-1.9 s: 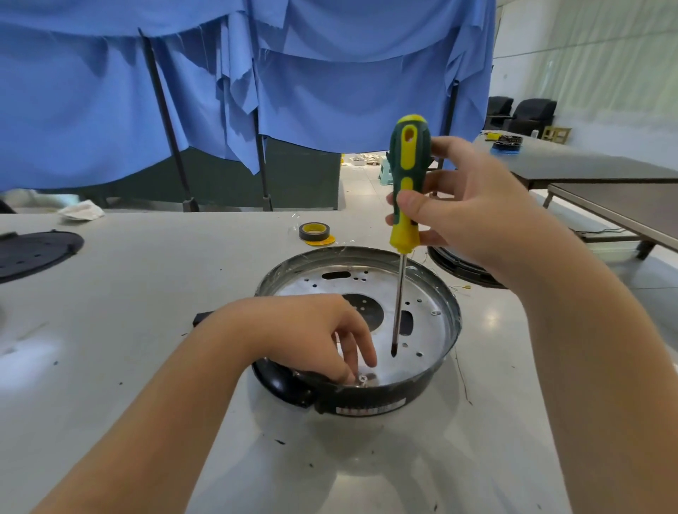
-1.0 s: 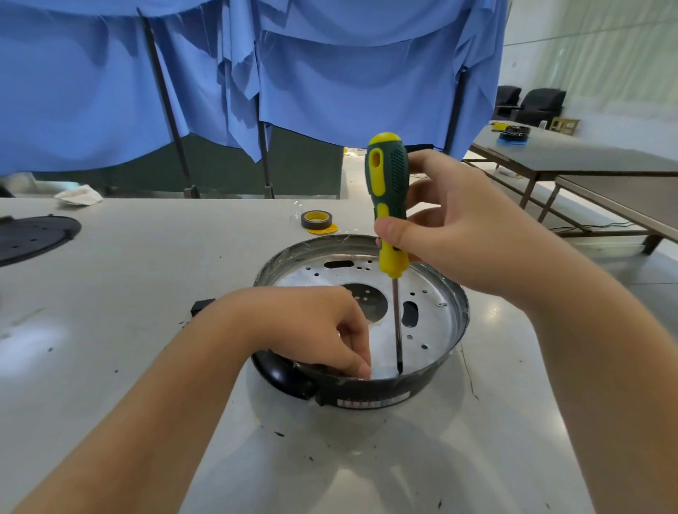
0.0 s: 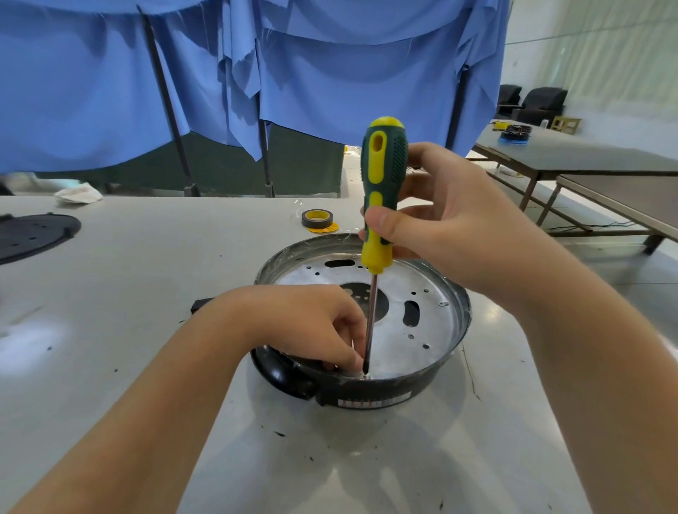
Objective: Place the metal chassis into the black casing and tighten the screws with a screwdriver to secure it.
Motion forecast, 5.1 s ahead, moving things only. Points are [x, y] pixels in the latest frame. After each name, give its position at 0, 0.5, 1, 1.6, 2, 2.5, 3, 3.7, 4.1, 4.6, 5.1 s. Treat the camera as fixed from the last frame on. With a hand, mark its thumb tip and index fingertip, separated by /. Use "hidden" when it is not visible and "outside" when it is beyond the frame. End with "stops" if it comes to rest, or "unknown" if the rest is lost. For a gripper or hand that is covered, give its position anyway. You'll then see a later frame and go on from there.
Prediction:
green and yellow screwdriver: [378, 233] [369, 235] [371, 234] [375, 236] [384, 235] [383, 240] [382, 240] [394, 243] [381, 241] [394, 241] [386, 243]
left hand: [370, 364]/[367, 362] [366, 363]/[365, 359] [370, 363]/[369, 358] [372, 360]/[369, 359] [386, 304]/[393, 269] [383, 279]/[405, 245] [402, 276]/[402, 233] [404, 266]/[400, 223] [377, 261]/[399, 221] [395, 266]/[387, 218] [429, 288]/[414, 225]
right hand: [360, 213]/[365, 168] [356, 225]/[349, 172] [356, 240]/[352, 178] [360, 251]/[353, 185] [332, 237]/[370, 192] [391, 209]/[362, 121] [350, 195]/[369, 142] [346, 195]/[400, 135] [380, 196]/[377, 132] [372, 173]/[377, 120] [358, 204]/[404, 138]

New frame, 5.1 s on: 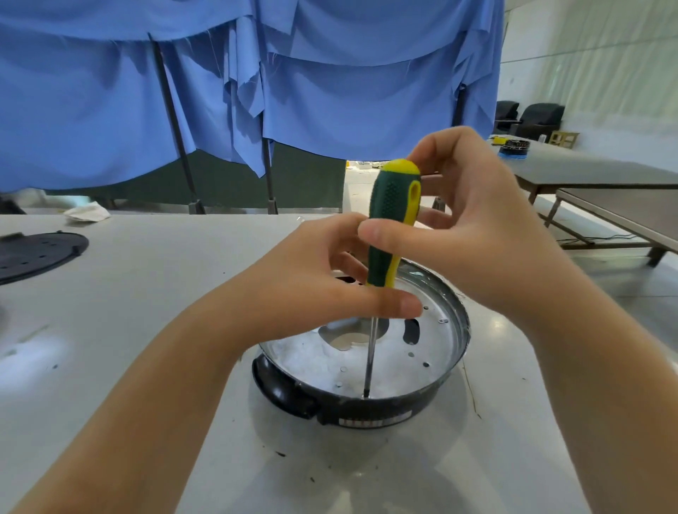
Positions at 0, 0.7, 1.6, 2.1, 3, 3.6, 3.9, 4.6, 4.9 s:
left hand: [425, 309]/[411, 247] [390, 298]/[406, 217] [397, 308]/[403, 234] [402, 310]/[407, 225] [383, 306]/[398, 217] [383, 302]/[396, 214] [404, 312]/[403, 231] [402, 304]/[393, 234] [383, 298]/[390, 230]
right hand: [356, 229]/[398, 167] [357, 235]/[354, 173] [339, 240]/[369, 194] [346, 239]/[362, 179] [382, 216]/[358, 160] [386, 221]/[362, 158] [357, 223]/[358, 169] [372, 211]/[365, 164] [377, 225]/[370, 160]

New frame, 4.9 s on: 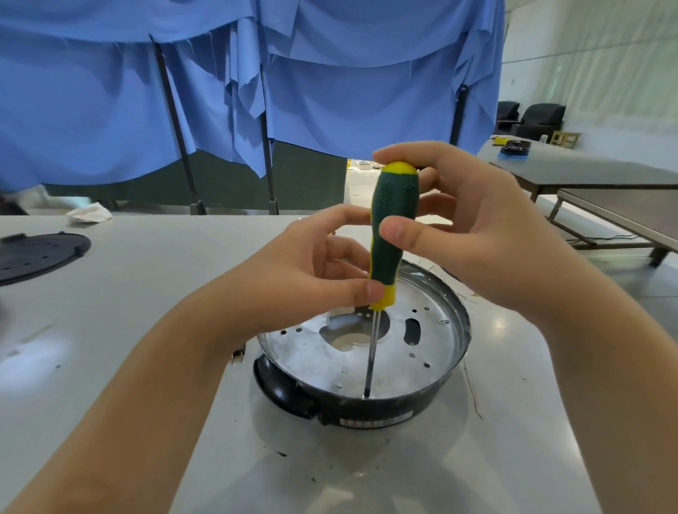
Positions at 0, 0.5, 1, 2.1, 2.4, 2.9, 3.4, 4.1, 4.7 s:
left hand: [384, 298]/[391, 230] [391, 307]/[393, 223] [400, 303]/[389, 215] [393, 302]/[390, 212] [383, 303]/[397, 219] [398, 306]/[394, 217] [396, 299]/[400, 234] [389, 304]/[388, 228] [404, 304]/[393, 228]
right hand: [378, 225]/[370, 161] [371, 227]/[364, 169] [358, 221]/[370, 169] [375, 222]/[357, 161] [356, 227]/[382, 168] [380, 211]/[357, 158] [368, 209]/[378, 169] [361, 217]/[389, 173] [384, 202]/[355, 163]

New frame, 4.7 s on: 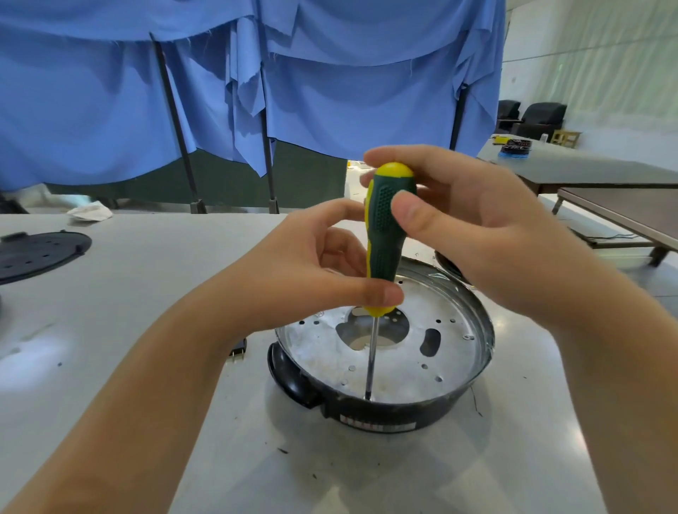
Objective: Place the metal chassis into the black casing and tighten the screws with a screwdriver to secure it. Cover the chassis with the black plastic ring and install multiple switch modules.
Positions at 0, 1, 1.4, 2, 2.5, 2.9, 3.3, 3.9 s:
green and yellow screwdriver: [383, 267] [385, 273] [380, 273] [394, 270] [488, 257] [496, 303] [515, 341] [493, 355]
round black casing with metal chassis: [381, 342] [381, 342] [434, 368] [433, 371] [399, 354] [368, 341] stops
left hand: [405, 301]/[394, 226] [354, 301]/[343, 265] [351, 328]/[326, 318] [342, 326]/[328, 327] [311, 293]/[305, 307] [287, 277]/[278, 295] stops
right hand: [386, 200]/[356, 161] [381, 206]/[360, 176] [375, 226]/[355, 179] [380, 210]/[377, 165] [471, 162]/[480, 157] [450, 229]/[463, 224] [465, 286]/[479, 279] [450, 280]/[458, 290]

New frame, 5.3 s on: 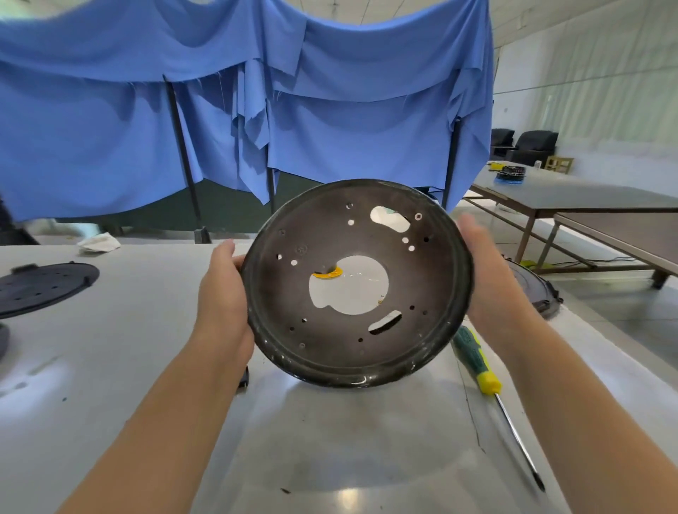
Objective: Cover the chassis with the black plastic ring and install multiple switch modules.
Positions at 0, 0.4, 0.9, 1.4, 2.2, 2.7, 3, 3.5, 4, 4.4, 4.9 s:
round black casing with metal chassis: [357, 283] [368, 284] [371, 281] [360, 321] [367, 335] [365, 358] [369, 380] [369, 395] [367, 395] [366, 398] [365, 401]
left hand: [235, 239]/[272, 259] [244, 255]/[275, 262] [261, 240]/[268, 272] [253, 294]/[262, 258] [299, 275]/[291, 272] [301, 301]/[304, 300] [297, 325]/[301, 308] [291, 341]/[305, 317] stops
right hand: [453, 213]/[426, 240] [451, 259]/[442, 264] [453, 282]/[441, 280] [454, 302]/[440, 270] [430, 294]/[429, 280] [435, 318]/[421, 299] [443, 329]/[418, 301] [445, 345]/[420, 314] [445, 348]/[420, 319] [443, 350]/[418, 320] [441, 352]/[420, 327]

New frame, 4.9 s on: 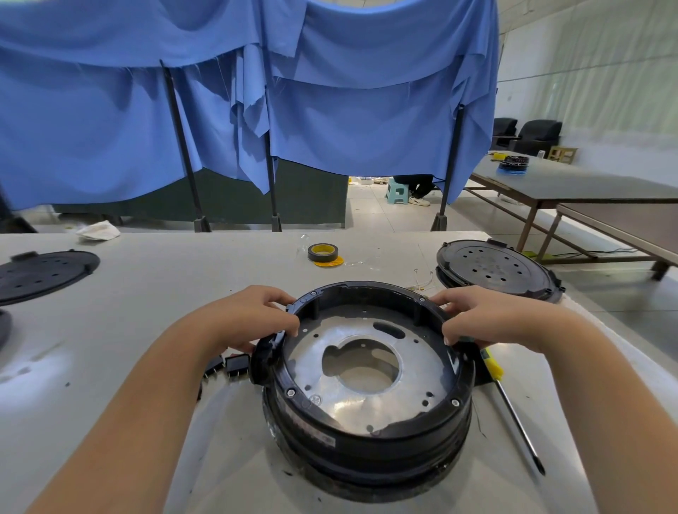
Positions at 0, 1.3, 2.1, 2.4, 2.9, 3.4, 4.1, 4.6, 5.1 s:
round black casing with metal chassis: [367, 387] [358, 389] [365, 388] [378, 391] [424, 410] [415, 417] [415, 417] [422, 414] [423, 415]
small black rocker switch: hidden hidden [229, 338] [238, 340] [276, 309] [362, 292] [330, 341] [315, 412] [316, 432]
left hand: [294, 329]/[305, 308] [288, 305]/[283, 316] [239, 349]/[229, 337] [234, 347]/[238, 332] [278, 316]/[283, 299] [363, 308]/[382, 276] [326, 353]/[331, 340] [305, 429]/[316, 417] [306, 449]/[319, 434]
right hand: [443, 339]/[422, 314] [434, 301]/[427, 289] [406, 314]/[385, 282] [419, 309]/[390, 285] [429, 319]/[402, 297] [363, 295]/[355, 295] [343, 374]/[341, 367] [350, 474]/[371, 445] [349, 472]/[364, 447]

